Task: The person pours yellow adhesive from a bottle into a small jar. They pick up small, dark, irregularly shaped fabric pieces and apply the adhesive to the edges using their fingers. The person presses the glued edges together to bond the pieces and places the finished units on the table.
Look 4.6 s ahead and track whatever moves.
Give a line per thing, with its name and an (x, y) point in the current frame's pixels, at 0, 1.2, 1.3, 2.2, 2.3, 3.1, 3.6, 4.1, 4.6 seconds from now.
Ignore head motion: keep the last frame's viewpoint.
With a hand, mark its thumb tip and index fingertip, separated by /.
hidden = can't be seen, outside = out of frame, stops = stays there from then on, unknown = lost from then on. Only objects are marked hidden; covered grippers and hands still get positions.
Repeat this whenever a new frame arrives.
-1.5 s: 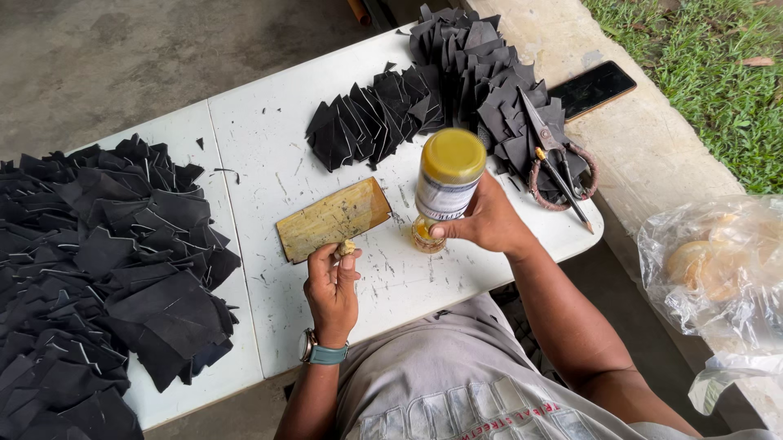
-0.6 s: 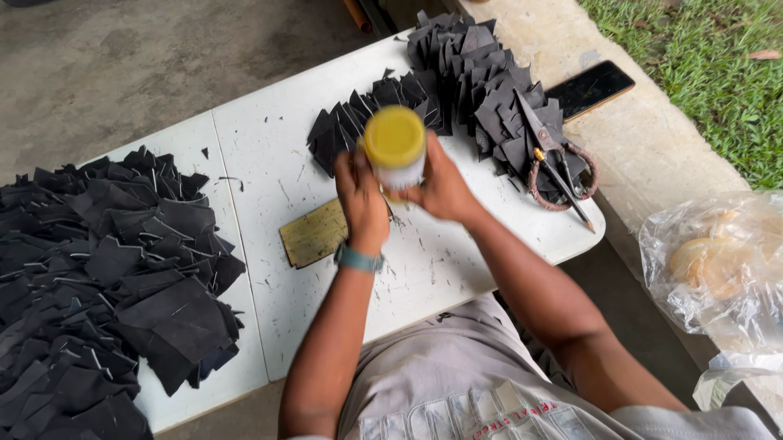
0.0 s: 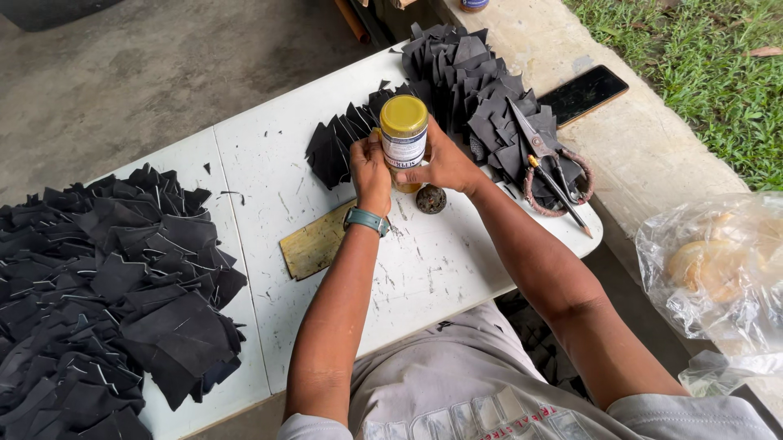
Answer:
small glass jar: (407, 181) (408, 174) (408, 174) (408, 174) (408, 174) (408, 174) (408, 174) (408, 174) (419, 167)
small cork stopper: hidden (369, 139) (372, 139) (373, 194) (380, 208) (397, 236) (419, 244) (421, 250) (424, 255)
left hand: (371, 135)/(379, 139) (369, 145)/(372, 146) (372, 145)/(374, 144) (374, 201)/(368, 193) (382, 218)/(372, 207) (403, 243)/(396, 229) (419, 251)/(421, 245) (424, 262)/(417, 249) (430, 283)/(405, 228)
right hand: (399, 182)/(404, 111) (395, 146)/(403, 90) (394, 144)/(402, 89) (456, 146)/(461, 118) (462, 181)/(463, 163) (451, 237)/(452, 229) (417, 256)/(434, 243) (433, 270)/(422, 229) (418, 185)/(429, 130)

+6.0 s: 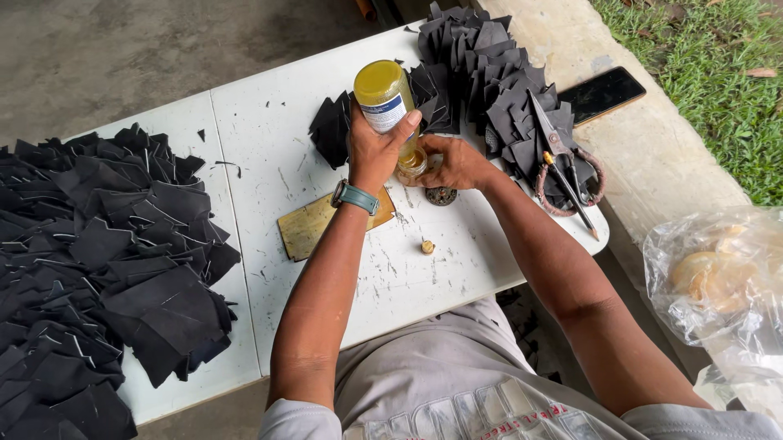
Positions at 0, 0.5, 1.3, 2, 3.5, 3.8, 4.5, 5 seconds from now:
glass adhesive bottle with label: (387, 104) (356, 80) (350, 108) (335, 112) (312, 27) (313, 21) (353, 115) (337, 19)
small cork stopper: (427, 247) (427, 247) (427, 247) (440, 141) (413, 73) (415, 67) (412, 152) (415, 55)
left hand: (418, 114)/(382, 88) (387, 90)/(350, 65) (364, 105)/(337, 92) (329, 99)/(325, 97) (308, 26)/(294, 4) (313, 23)/outside (360, 110)/(346, 101) (319, 9)/outside
right hand: (418, 186)/(418, 155) (416, 184)/(410, 149) (439, 189)/(457, 157) (441, 154)/(447, 126) (437, 61)/outside (475, 37)/outside (533, 48)/(532, 21) (520, 53)/(520, 26)

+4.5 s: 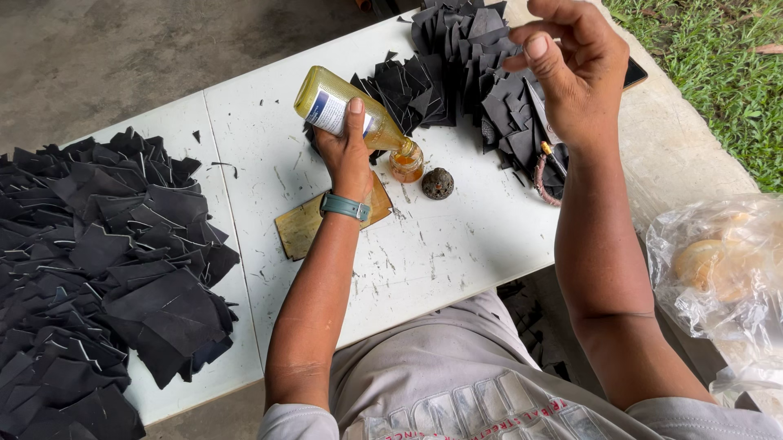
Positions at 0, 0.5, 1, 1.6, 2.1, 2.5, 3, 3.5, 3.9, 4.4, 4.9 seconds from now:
glass adhesive bottle with label: (346, 111) (325, 10) (345, 88) (339, 152) (332, 155) (388, 120) (402, 135) (434, 151) (537, 115) (502, 68) (500, 111)
small cork stopper: (409, 148) (409, 47) (415, 129) (410, 159) (402, 174) (468, 160) (470, 184) (484, 190) (496, 194) (460, 136) (472, 179)
left hand: (353, 105)/(339, 96) (305, 0)/outside (351, 85)/(325, 73) (328, 146)/(320, 140) (329, 152)/(312, 139) (379, 120)/(372, 103) (406, 138)/(399, 121) (458, 178)/(440, 143) (393, 193)/(379, 163) (369, 228)/(358, 209) (349, 232)/(344, 217)
right hand: (533, 39)/(532, 10) (519, 45)/(519, 16) (512, 65)/(510, 45) (415, 189)/(422, 103) (417, 192)/(420, 107) (487, 244)/(490, 214) (714, 223)/(770, 191) (433, 206)/(462, 117) (502, 153)/(550, 80) (480, 83)/(536, 23) (474, 113)/(533, 71)

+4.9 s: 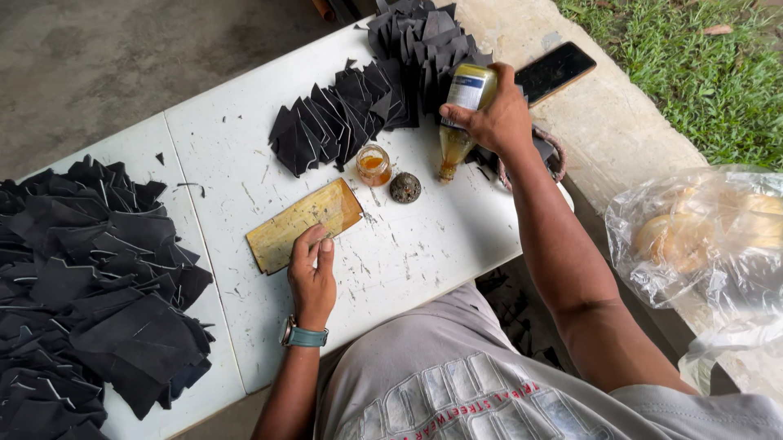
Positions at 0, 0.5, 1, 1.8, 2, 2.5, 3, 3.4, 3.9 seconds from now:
glass adhesive bottle with label: (466, 110) (467, 115) (463, 120) (475, 124) (475, 124) (473, 135) (468, 99) (473, 106) (477, 112)
scissors with wrapped handles: (547, 149) (547, 149) (547, 149) (547, 149) (520, 132) (521, 127) (515, 118) (524, 119) (525, 121)
left hand: (327, 241)/(321, 226) (313, 239)/(303, 223) (383, 239)/(361, 211) (423, 223)/(411, 196) (445, 237)/(438, 212) (469, 177)/(449, 128) (484, 135)/(441, 100) (491, 142)/(433, 108) (494, 159)/(434, 116)
right hand: (441, 114)/(495, 68) (448, 108)/(503, 55) (443, 112)/(487, 77) (520, 132)/(534, 104) (523, 174)/(531, 137) (505, 160)/(515, 118) (498, 164)/(505, 128) (500, 165)/(512, 127) (517, 166)/(535, 121)

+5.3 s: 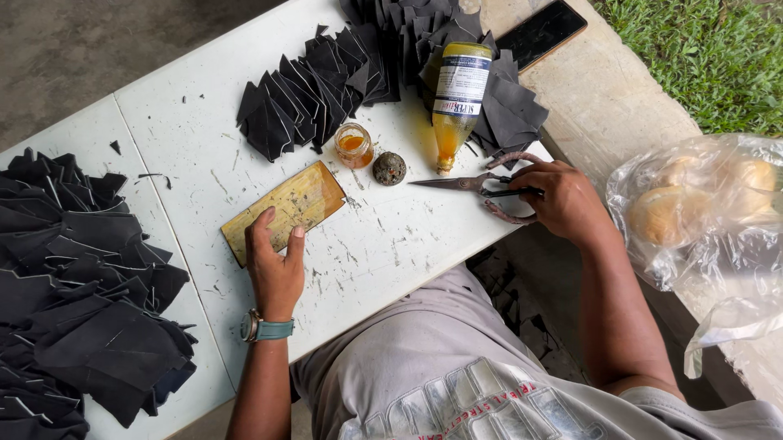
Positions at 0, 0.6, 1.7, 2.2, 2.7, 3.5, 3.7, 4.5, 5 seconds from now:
yellow rectangular board: (284, 213) (303, 214) (342, 266) (332, 270) stops
dark fabric piece: (257, 122) (257, 122) (257, 122) (257, 121) (295, 205) (311, 197) (298, 195) (299, 217) (291, 234)
left hand: (299, 229)/(271, 208) (316, 242)/(284, 208) (310, 179)/(271, 138) (267, 140)/(257, 123) (303, 254)/(263, 212) (321, 217)/(285, 199) (310, 207)/(284, 193) (287, 220)/(282, 233) (306, 239)/(265, 207)
right hand: (527, 196)/(513, 184) (489, 195)/(481, 176) (394, 286)/(381, 264) (396, 286)/(383, 264) (395, 279)/(381, 259) (391, 274)/(379, 256) (390, 273)/(377, 254) (345, 229)/(332, 209) (346, 246)/(339, 197)

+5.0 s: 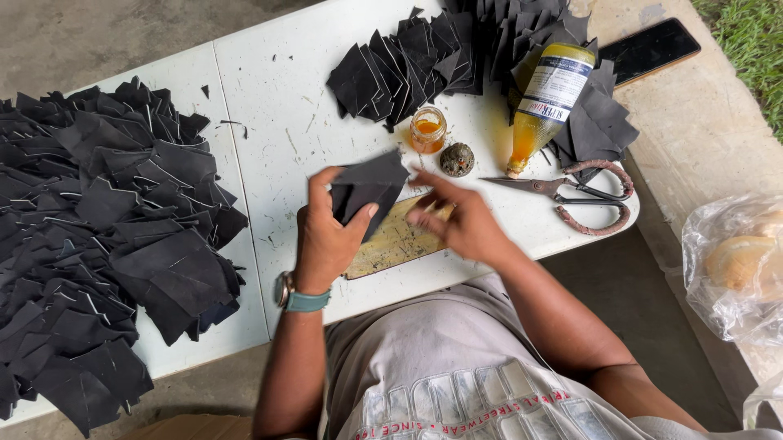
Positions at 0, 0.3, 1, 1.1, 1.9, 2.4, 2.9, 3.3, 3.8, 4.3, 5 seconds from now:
dark fabric piece: (368, 193) (384, 225) (382, 218) (371, 211) (365, 198) (377, 197) (386, 204) (383, 201) (378, 198) (375, 191) (378, 198)
left hand: (376, 203)/(346, 165) (366, 234)/(397, 196) (364, 234)/(384, 222) (372, 230)/(380, 206) (366, 214)/(365, 179) (377, 220)/(377, 180) (388, 225)/(388, 189) (385, 221)/(384, 184) (383, 216)/(381, 178) (379, 207)/(376, 168) (382, 217)/(379, 178)
right hand: (411, 218)/(414, 169) (433, 159)/(431, 120) (421, 169)/(422, 139) (429, 160)/(425, 125) (455, 161)/(433, 126) (463, 219)/(435, 174) (448, 220)/(422, 165) (454, 242)/(414, 212) (448, 251)/(409, 233) (441, 240)/(403, 225) (444, 246)/(403, 221)

